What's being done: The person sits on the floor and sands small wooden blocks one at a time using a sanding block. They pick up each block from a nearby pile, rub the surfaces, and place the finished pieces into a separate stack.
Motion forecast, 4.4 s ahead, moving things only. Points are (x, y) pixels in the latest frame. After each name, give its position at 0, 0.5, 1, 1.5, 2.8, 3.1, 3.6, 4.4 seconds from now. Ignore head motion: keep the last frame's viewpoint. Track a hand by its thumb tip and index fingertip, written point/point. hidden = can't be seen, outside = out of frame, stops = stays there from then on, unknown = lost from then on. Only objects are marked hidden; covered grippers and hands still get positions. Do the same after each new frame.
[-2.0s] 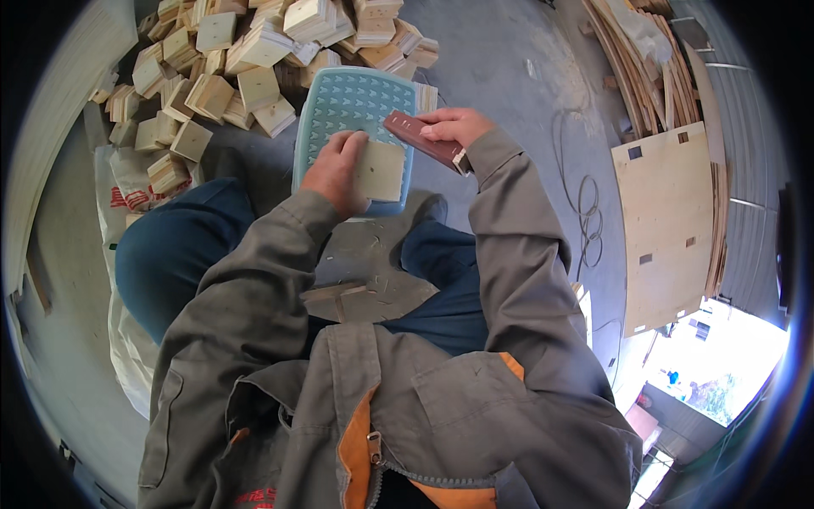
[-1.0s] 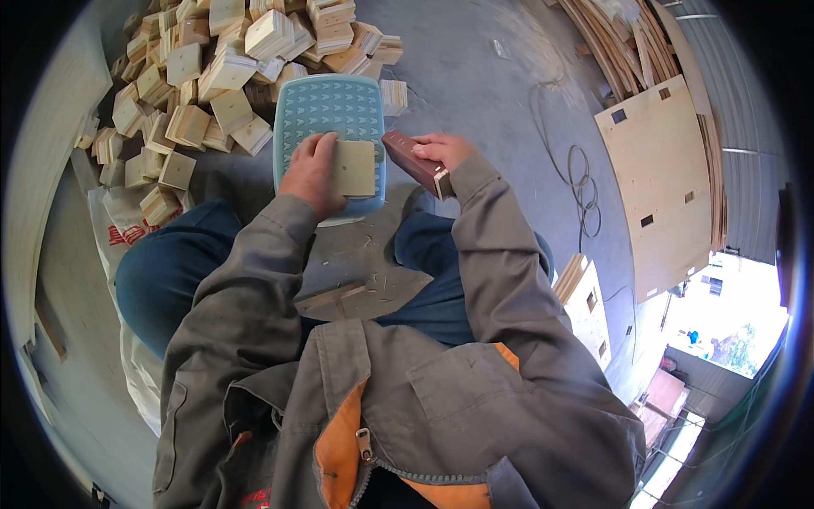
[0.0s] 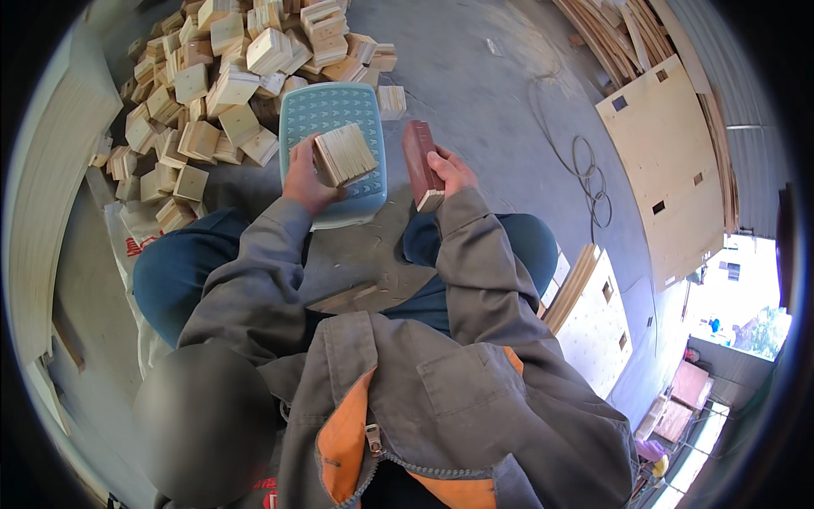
layered plywood block: (345, 154) (337, 156) (339, 157) (349, 152) (348, 153) (333, 141) (342, 152) (342, 153)
reddish-brown sanding block: (424, 164) (376, 170) (352, 111) (376, 191) (408, 206) (413, 202) (414, 198) (355, 108)
left hand: (342, 190)/(316, 135) (341, 194)/(310, 140) (343, 188)/(315, 142) (346, 187)/(320, 139) (351, 185)/(326, 135) (338, 180)/(317, 132) (343, 187)/(304, 129) (354, 177)/(325, 133)
right hand: (430, 151)/(426, 146) (368, 202)/(368, 163) (344, 133)/(343, 102) (371, 221)/(363, 188) (399, 233)/(406, 197) (403, 227)/(415, 190) (402, 220)/(415, 183) (349, 131)/(347, 101)

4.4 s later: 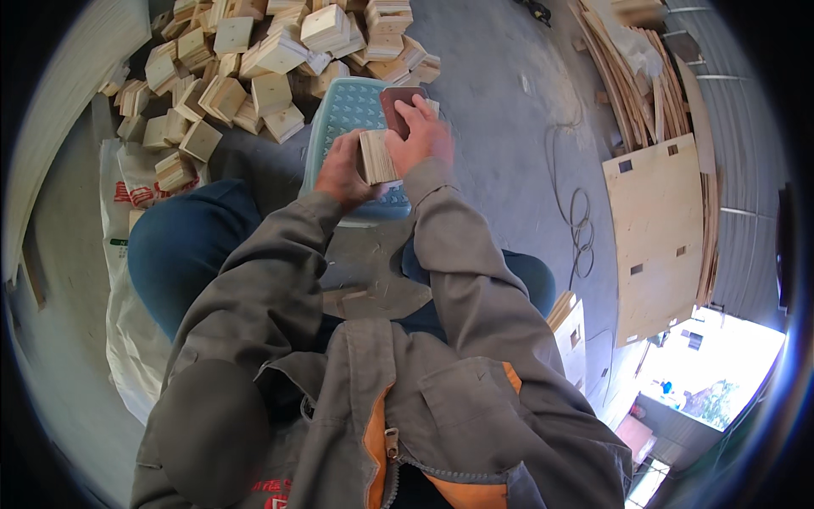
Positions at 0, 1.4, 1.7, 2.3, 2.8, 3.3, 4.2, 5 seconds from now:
layered plywood block: (378, 157) (394, 162) stops
reddish-brown sanding block: (404, 117) (428, 201) (425, 186) (436, 198) (430, 143) (433, 205) (421, 188) (417, 141)
left hand: (382, 183)/(367, 132) (385, 188)/(373, 136) (385, 194)/(376, 140) (389, 192)/(376, 140) (390, 195)/(379, 141) (389, 192)/(377, 139) (393, 192)/(379, 139) (391, 192)/(382, 143)
right hand: (392, 137)/(398, 107) (409, 222)/(422, 185) (407, 204)/(421, 168) (434, 199)/(438, 174) (428, 141)/(430, 122) (418, 219)/(438, 182) (405, 210)/(414, 170) (402, 164)/(411, 128)

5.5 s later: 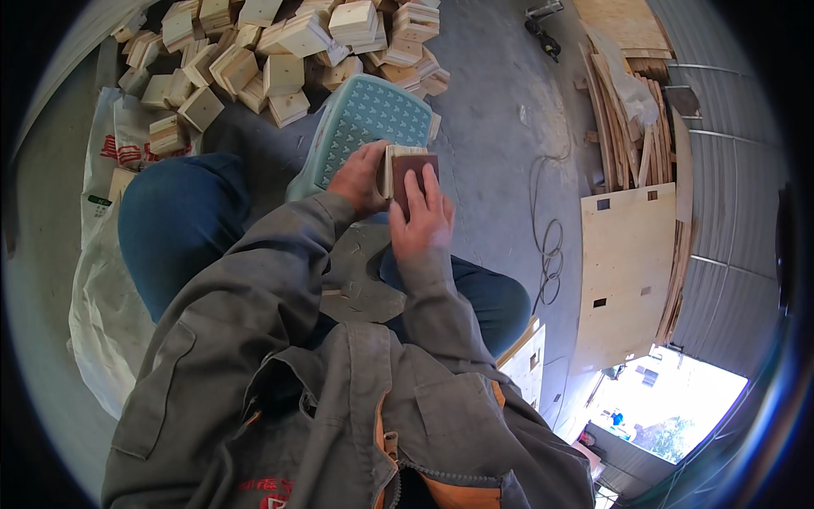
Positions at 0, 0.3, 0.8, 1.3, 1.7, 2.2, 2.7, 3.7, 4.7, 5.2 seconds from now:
reddish-brown sanding block: (416, 187) (417, 128) (417, 212) (420, 125) (402, 206) (415, 124) (408, 215) (419, 146) (408, 140) (413, 137)
right hand: (397, 209)/(411, 174) (398, 148)/(412, 119) (396, 230)/(412, 197) (397, 146)/(412, 116) (383, 229)/(397, 194) (397, 144)/(413, 113) (390, 239)/(403, 202) (418, 147)/(412, 129) (415, 142)/(416, 138) (414, 134)/(416, 130)

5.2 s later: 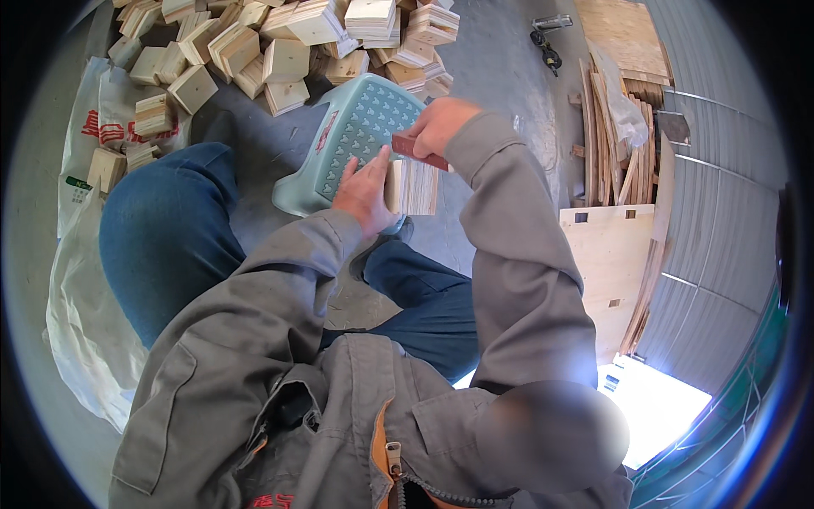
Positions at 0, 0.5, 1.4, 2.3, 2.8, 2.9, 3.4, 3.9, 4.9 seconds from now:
reddish-brown sanding block: (421, 151) (421, 147) (429, 198) stops
left hand: (399, 209)/(382, 147) (397, 209)/(387, 148) (384, 149)/(386, 150) (394, 148)/(386, 149) (392, 149)/(390, 138) (393, 151)/(393, 139) (394, 149)/(398, 137) (390, 151)/(398, 137) (362, 136)/(363, 124)
right hand: (424, 149)/(424, 143) (422, 149)/(419, 138) (404, 215)/(429, 189) stops

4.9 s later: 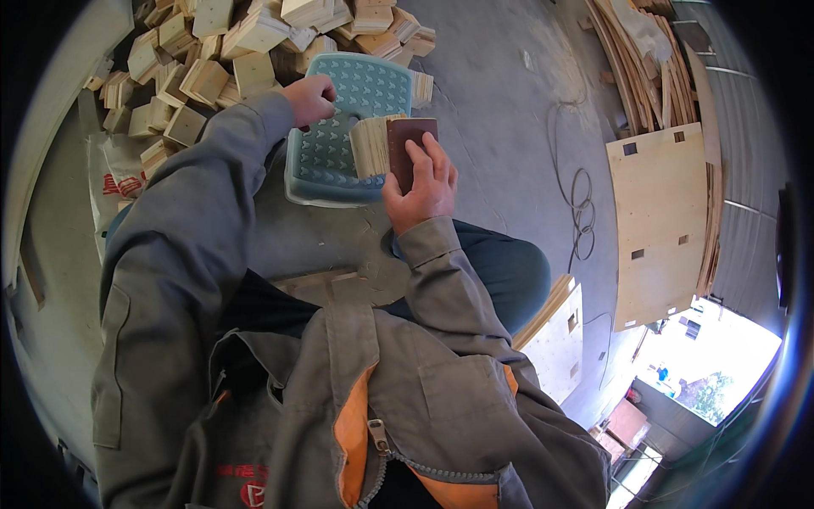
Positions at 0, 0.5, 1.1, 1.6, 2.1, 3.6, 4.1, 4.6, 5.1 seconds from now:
layered plywood block: (373, 146) (374, 144) (381, 143) (371, 125) (376, 143) (385, 141) stops
reddish-brown sanding block: (412, 153) (410, 150) (444, 164) (435, 165) (434, 167) (418, 171) (413, 128) (408, 135) (410, 158)
left hand: (331, 113)/(330, 102) (328, 90)/(321, 57) (373, 178)/(361, 103) (352, 164)/(366, 114) (352, 183)/(354, 117) (373, 173)/(363, 116) stops
right hand: (393, 178)/(408, 143) (389, 176)/(404, 141) (425, 175)/(454, 151) (419, 175)/(445, 153) (419, 177)/(445, 155) (397, 194)/(407, 158) (394, 151)/(403, 114) (395, 160)/(402, 122) (391, 181)/(401, 143)

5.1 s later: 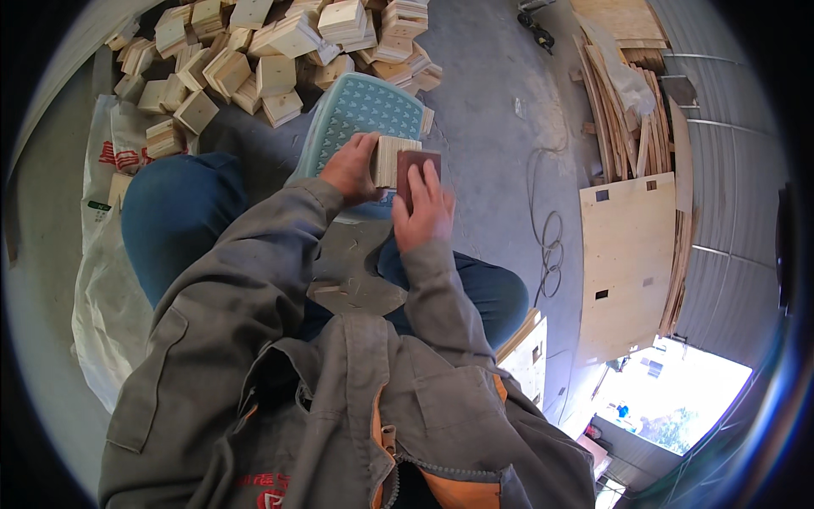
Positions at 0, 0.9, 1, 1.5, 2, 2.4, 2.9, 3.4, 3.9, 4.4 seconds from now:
reddish-brown sanding block: (418, 182) (412, 181) (408, 209) (416, 120) (406, 201) (411, 119) (407, 212) (421, 115) (420, 214) (425, 117)
right hand: (398, 200)/(413, 167) (392, 201)/(406, 167) (389, 226)/(404, 193) (399, 137)/(411, 109) (384, 220)/(394, 186) (393, 136)/(404, 107) (389, 232)/(400, 198) (403, 130)/(415, 102) (398, 233)/(411, 200) (405, 136)/(416, 106)

